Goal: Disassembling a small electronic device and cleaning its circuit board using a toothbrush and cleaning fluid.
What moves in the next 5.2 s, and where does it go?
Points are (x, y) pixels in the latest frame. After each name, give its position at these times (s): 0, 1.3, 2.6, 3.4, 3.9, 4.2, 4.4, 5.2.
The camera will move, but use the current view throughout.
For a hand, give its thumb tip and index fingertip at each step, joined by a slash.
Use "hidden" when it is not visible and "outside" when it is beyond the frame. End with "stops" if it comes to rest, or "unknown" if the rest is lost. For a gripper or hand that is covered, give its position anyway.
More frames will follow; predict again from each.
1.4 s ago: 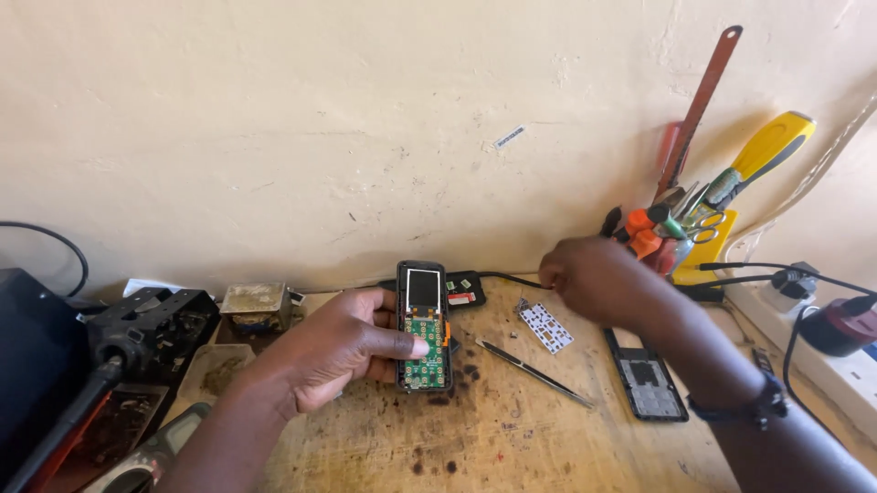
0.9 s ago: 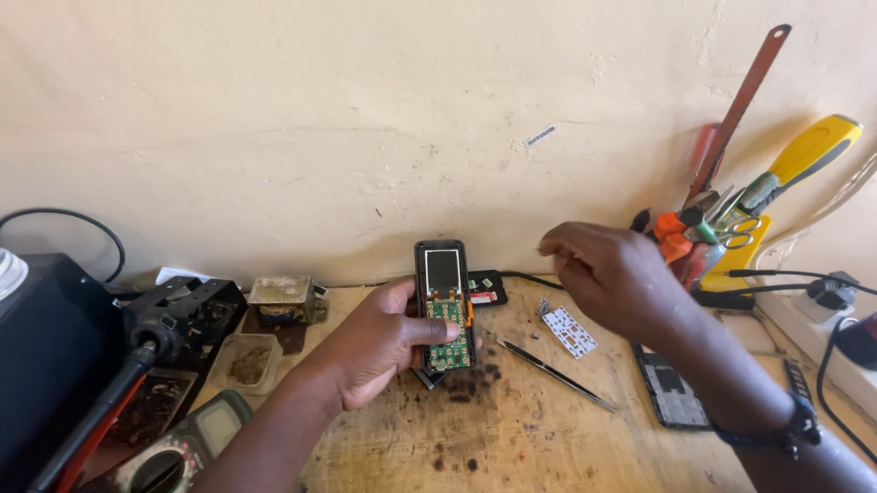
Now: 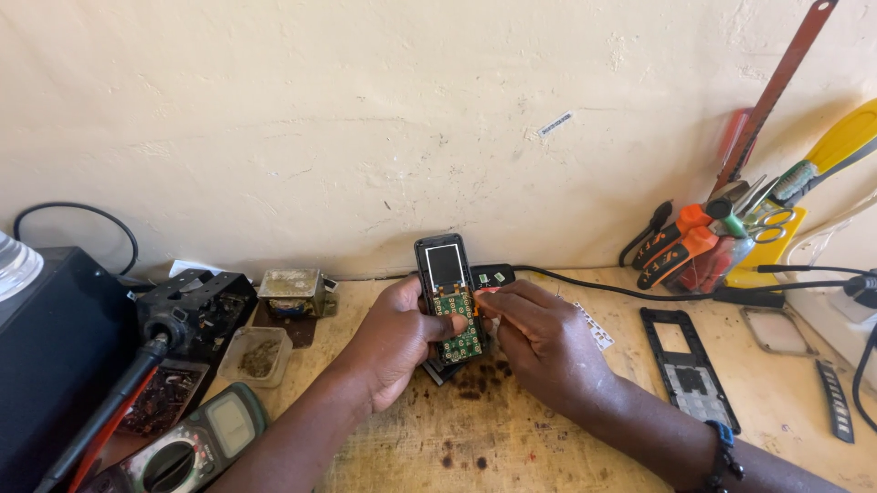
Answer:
opened mobile phone with green circuit board: (449, 300) (450, 302) (431, 301) (434, 348) (437, 370) (441, 370) (430, 367) (427, 344)
green toothbrush: hidden hidden hidden (770, 189) (760, 189) (788, 162) (764, 187) (655, 299)
flat black phone battery: (441, 368) (441, 368) (441, 368) (441, 368) (441, 368) (441, 368) (441, 368) (507, 346)
left hand: (467, 320)/(470, 291) (463, 325)/(473, 290) (443, 318)/(416, 235) (416, 386)/(427, 270) (394, 399)/(412, 321) (400, 394)/(435, 327) (398, 400)/(413, 314) (399, 384)/(392, 320)
right hand: (499, 312)/(477, 296) (508, 315)/(476, 304) (666, 227)/(673, 236) (798, 163)/(782, 143) (791, 178)/(770, 154) (841, 90)/(832, 81) unknown

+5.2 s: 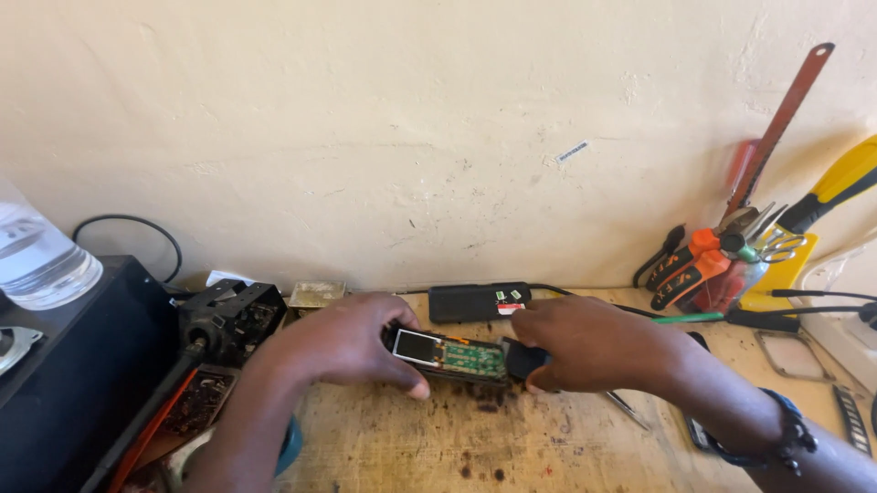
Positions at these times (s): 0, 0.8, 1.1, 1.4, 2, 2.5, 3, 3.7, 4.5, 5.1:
opened mobile phone with green circuit board: (449, 357) (470, 377) stops
green toothbrush: (671, 319) hidden hidden hidden hidden (463, 253) (536, 248) (488, 311) (488, 326) (487, 329)
clear plastic bottle with white cap: (27, 241) (27, 241) (27, 241) (27, 241) outside (365, 206) (365, 228) (349, 242) (359, 242) (360, 246)
flat black phone battery: (528, 360) (546, 393) stops
left hand: (423, 394)/(416, 333) (456, 375)/(443, 342) (444, 308)/(433, 312) (443, 307)/(429, 315) (411, 288)/(425, 273) (354, 231)/(409, 212) (304, 220)/(380, 212) (334, 224)/(369, 221) (378, 217)/(377, 231) (389, 220)/(376, 241)
right hand: (529, 384)/(527, 347) (531, 334)/(526, 325) (428, 270)/(388, 259) (105, 215)/(136, 188) outside/(27, 135) (377, 223)/(408, 158) (539, 265)/(509, 256) (489, 321)/(473, 302) (495, 326)/(478, 321) (490, 330)/(476, 327)

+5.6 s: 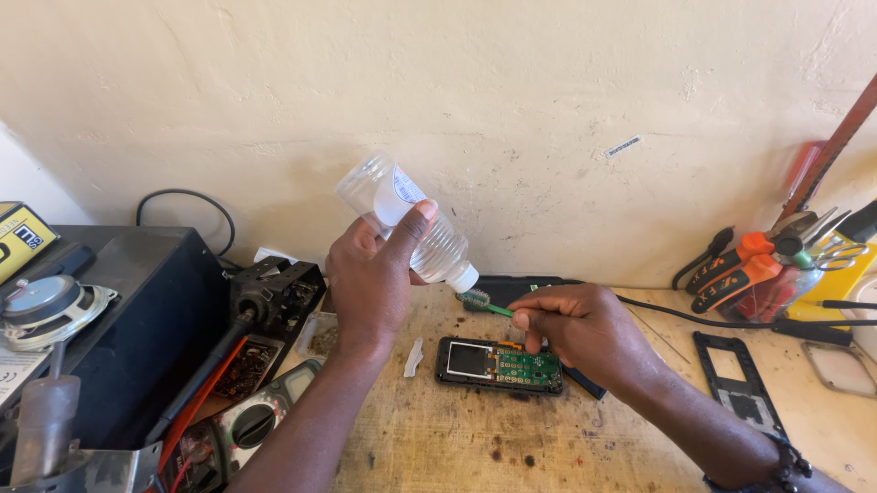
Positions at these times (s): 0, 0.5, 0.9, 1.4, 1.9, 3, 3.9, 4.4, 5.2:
green toothbrush: (518, 316) (515, 317) (516, 317) (516, 317) (516, 317) (508, 302) stops
right hand: (522, 316)/(506, 315) (518, 316)/(502, 311) (517, 315)/(502, 312) (518, 315)/(502, 313) (518, 316)/(503, 314) (510, 299)/(495, 299) stops

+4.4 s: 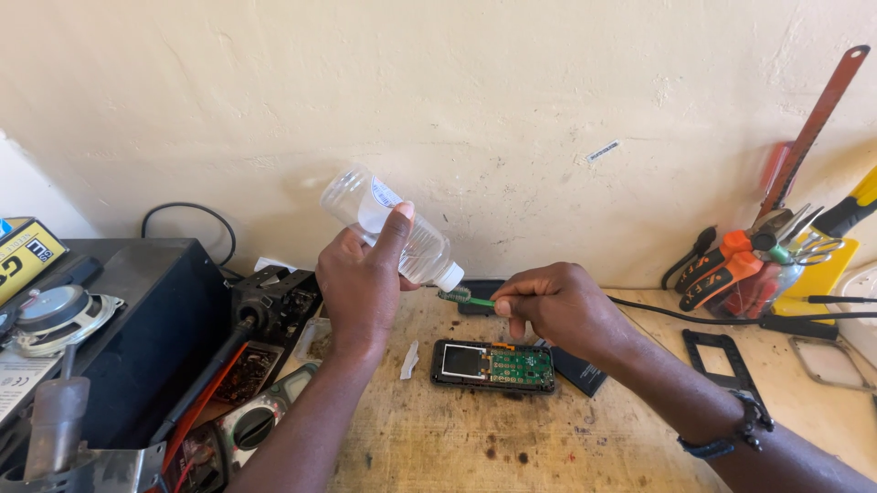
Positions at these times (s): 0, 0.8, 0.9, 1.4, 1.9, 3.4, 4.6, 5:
green toothbrush: (499, 305) (499, 304) (499, 305) (502, 302) (446, 203) (543, 309) (527, 347) (534, 356)
clear plastic bottle with white cap: (391, 227) (391, 227) (391, 228) (391, 226) (368, 228) (107, 221) stops
left hand: (411, 205)/(400, 233) (410, 207)/(399, 234) (412, 207)/(400, 234) (409, 204)/(400, 230) (330, 205)/(383, 209) (486, 408)/(483, 345) (473, 408)/(490, 346) (470, 402)/(486, 342)
right hand: (499, 301)/(487, 302) (501, 302)/(487, 302) (500, 301)/(486, 302) (506, 302)/(492, 300) (409, 228)/(423, 193) (550, 316)/(530, 302) (529, 347)/(531, 346) (542, 352)/(542, 351)

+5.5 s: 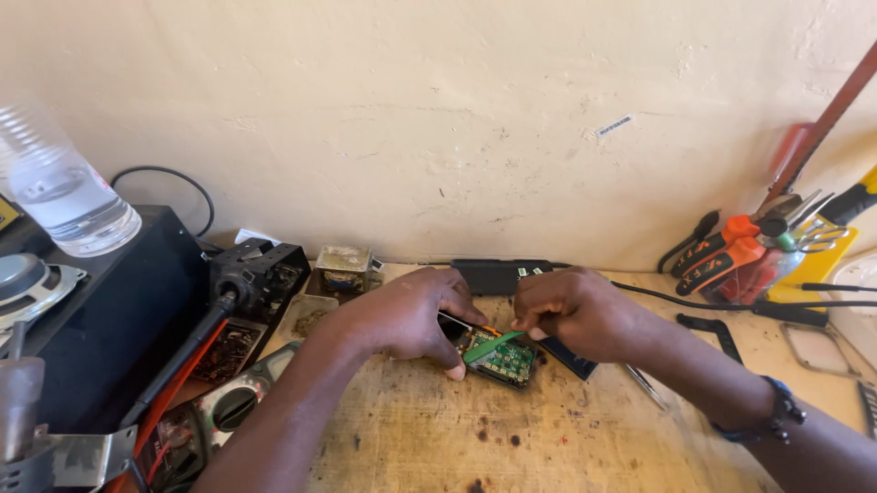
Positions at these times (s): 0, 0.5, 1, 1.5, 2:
right hand: (522, 331)/(526, 335) (520, 327)/(523, 332) (528, 317)/(532, 318) (525, 335)/(521, 330) (523, 336)/(521, 332)

